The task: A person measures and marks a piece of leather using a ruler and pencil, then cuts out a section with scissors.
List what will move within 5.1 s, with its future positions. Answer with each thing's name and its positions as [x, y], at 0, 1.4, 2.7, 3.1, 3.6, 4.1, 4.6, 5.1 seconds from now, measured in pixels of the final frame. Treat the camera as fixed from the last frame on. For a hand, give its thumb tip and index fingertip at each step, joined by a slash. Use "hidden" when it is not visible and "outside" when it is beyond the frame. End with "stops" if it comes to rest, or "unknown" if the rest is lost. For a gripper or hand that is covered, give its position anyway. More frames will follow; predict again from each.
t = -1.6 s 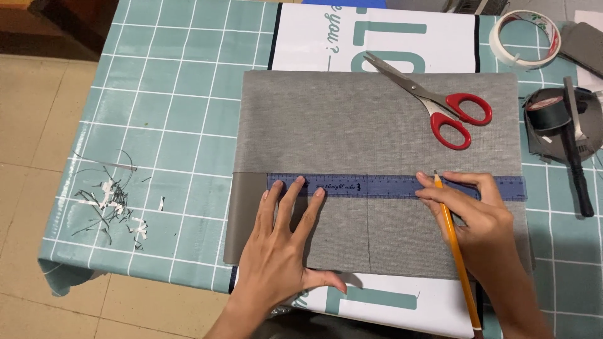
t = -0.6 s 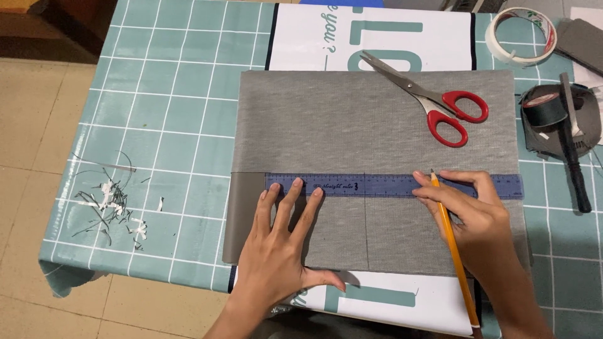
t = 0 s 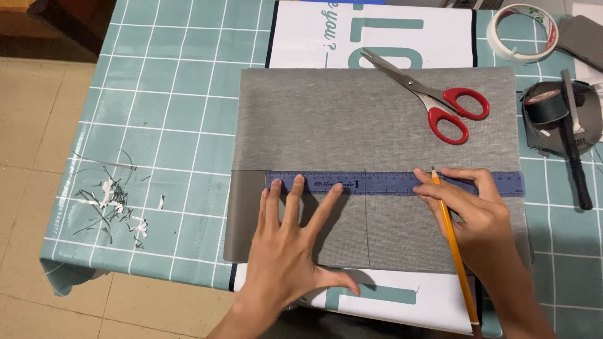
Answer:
blue transparent ruler: [394, 183] [395, 183] [400, 186] [393, 187] [393, 187] [425, 189] [387, 188] [389, 189]
yellow pencil: [455, 250] [463, 239] [346, 145] [324, 160] [322, 169] [355, 159] [432, 158] [453, 155]
left hand: [363, 294]/[337, 190] [367, 286]/[338, 188] [366, 283]/[336, 189] [364, 286]/[333, 193] [365, 284]/[329, 196] [365, 281]/[333, 191] [364, 278]/[337, 189] [364, 277]/[337, 189]
right hand: [419, 201]/[417, 188] [425, 194]/[429, 170] [280, 156]/[300, 164] [267, 159]/[292, 175] [269, 168]/[291, 182] [303, 162]/[329, 177] [360, 155]/[380, 180] [375, 154]/[394, 176]

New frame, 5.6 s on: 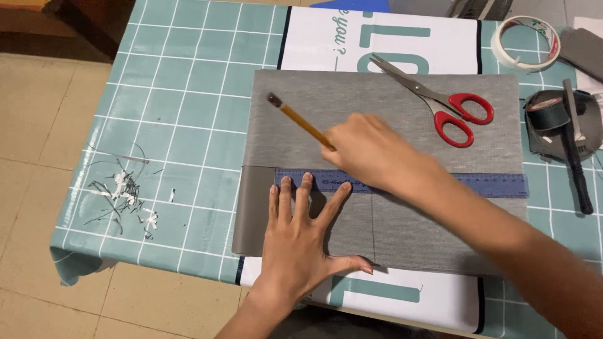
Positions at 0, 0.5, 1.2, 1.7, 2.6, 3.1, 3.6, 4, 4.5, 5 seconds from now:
blue transparent ruler: [367, 189] [403, 183] [420, 251] [198, 128] [215, 142] stops
yellow pencil: [309, 127] [220, 138] [568, 200] [550, 241] stops
red-handled scissors: [432, 99] [432, 99] [432, 99] [432, 99] [431, 112] [476, 328] outside [400, 338] outside outside
left hand: [371, 272]/[346, 183] [372, 270]/[338, 196] [308, 269]/[315, 253] [162, 183]/[163, 174] [317, 270]/[324, 242] [306, 242]/[310, 247] [338, 268]/[345, 247] [339, 265]/[344, 244] [361, 271]/[364, 228] [358, 261]/[366, 232]
right hand: [322, 150]/[345, 163] [258, 152]/[275, 159] [553, 176]/[540, 143] [584, 218]/[546, 183] [446, 140]/[442, 123] outside/[437, 333] outside outside outside outside

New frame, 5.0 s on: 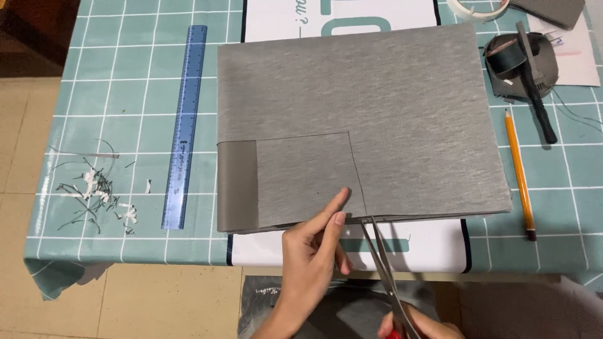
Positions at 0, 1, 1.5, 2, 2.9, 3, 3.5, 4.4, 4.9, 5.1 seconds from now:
red-handled scissors: [396, 299] [372, 267] [370, 268] [369, 267] [368, 268] [367, 269] [366, 270] [366, 263] [366, 263] [366, 258]
left hand: [342, 218]/[347, 190] [341, 225]/[349, 199] [338, 227]/[345, 201] stops
right hand: outside/[380, 328] [358, 292]/[353, 285] [356, 293]/[352, 286] [357, 295]/[352, 287] [355, 291]/[352, 290] [354, 289]/[352, 291] [352, 291]/[355, 294] [351, 286]/[352, 288] [349, 285]/[356, 290] [349, 282]/[353, 283]

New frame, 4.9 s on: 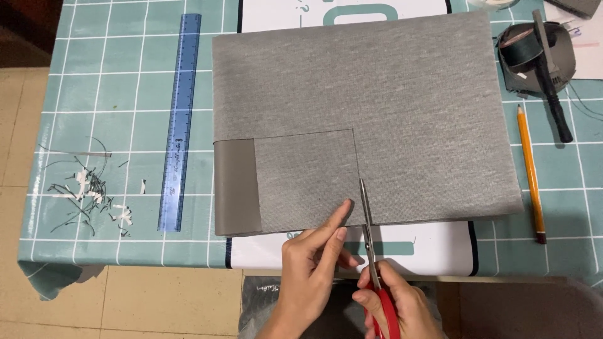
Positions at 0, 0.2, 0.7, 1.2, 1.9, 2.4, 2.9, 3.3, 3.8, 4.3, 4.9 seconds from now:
red-handled scissors: [372, 264] [372, 258] [372, 256] [372, 253] [373, 250] [372, 249] [372, 244] [372, 241] [372, 239] [372, 231] [372, 231]
left hand: [344, 232]/[350, 203] [344, 232]/[351, 203] [342, 233]/[349, 203] [342, 234]/[349, 204] [349, 233]/[353, 208] [348, 232]/[355, 210] stops
right hand: [354, 286]/[361, 290] [354, 283]/[358, 283] [354, 280]/[359, 283] [355, 276]/[359, 281] [356, 272]/[360, 276] [355, 271]/[361, 279] [353, 266]/[357, 274] [353, 263]/[357, 271] [352, 262]/[357, 271] [354, 253]/[357, 263] [352, 254]/[358, 264]

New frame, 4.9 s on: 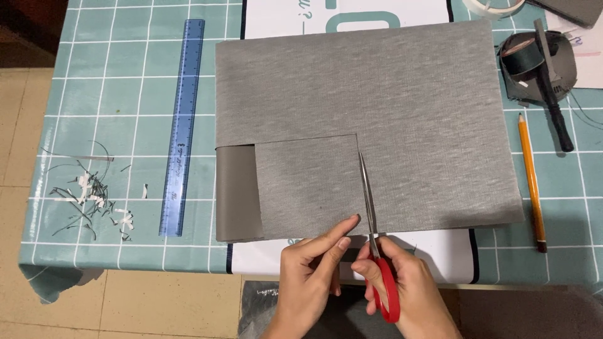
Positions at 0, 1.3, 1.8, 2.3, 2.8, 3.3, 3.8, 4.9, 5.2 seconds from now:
red-handled scissors: [373, 236] [375, 231] [373, 221] [372, 220] [373, 212] [372, 212] [371, 201] [370, 193] [370, 184]
right hand: [353, 259]/[359, 269] [354, 253]/[360, 266] [353, 243]/[362, 263] [354, 242]/[354, 256] [352, 227]/[361, 254] [352, 230]/[364, 254] [350, 218]/[381, 249] [347, 210]/[377, 237] [346, 199]/[377, 226]

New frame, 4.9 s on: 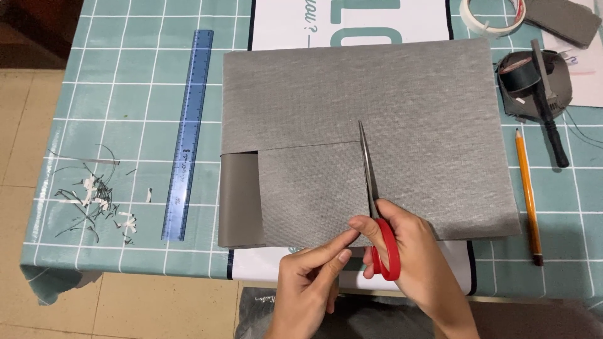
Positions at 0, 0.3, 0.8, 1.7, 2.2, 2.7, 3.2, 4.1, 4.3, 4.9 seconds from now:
red-handled scissors: [372, 202] [373, 192] [378, 197] [396, 192] [478, 244] [543, 199] [534, 171] [492, 249] [422, 241] [397, 226]
gray leather sheet: [365, 141] [366, 141] [364, 141] [363, 141] [363, 142] [365, 143] [359, 144] [341, 166] [352, 167] [348, 169]
left hand: [348, 253]/[358, 230] [349, 252]/[359, 229] [347, 250]/[356, 227] [343, 248]/[351, 224] [348, 260]/[341, 216] [238, 204]/[213, 176] [245, 174]/[236, 156] [263, 57]/[280, 35] [250, 78]/[242, 53] [250, 134]/[228, 83]
right hand: [350, 218]/[379, 245] [349, 206]/[379, 234] [364, 210]/[374, 240] [394, 194]/[380, 226] [502, 269]/[460, 257] [503, 205]/[536, 188] [489, 217]/[528, 196] [505, 288]/[451, 264] [430, 250]/[400, 272] [420, 249]/[374, 254]

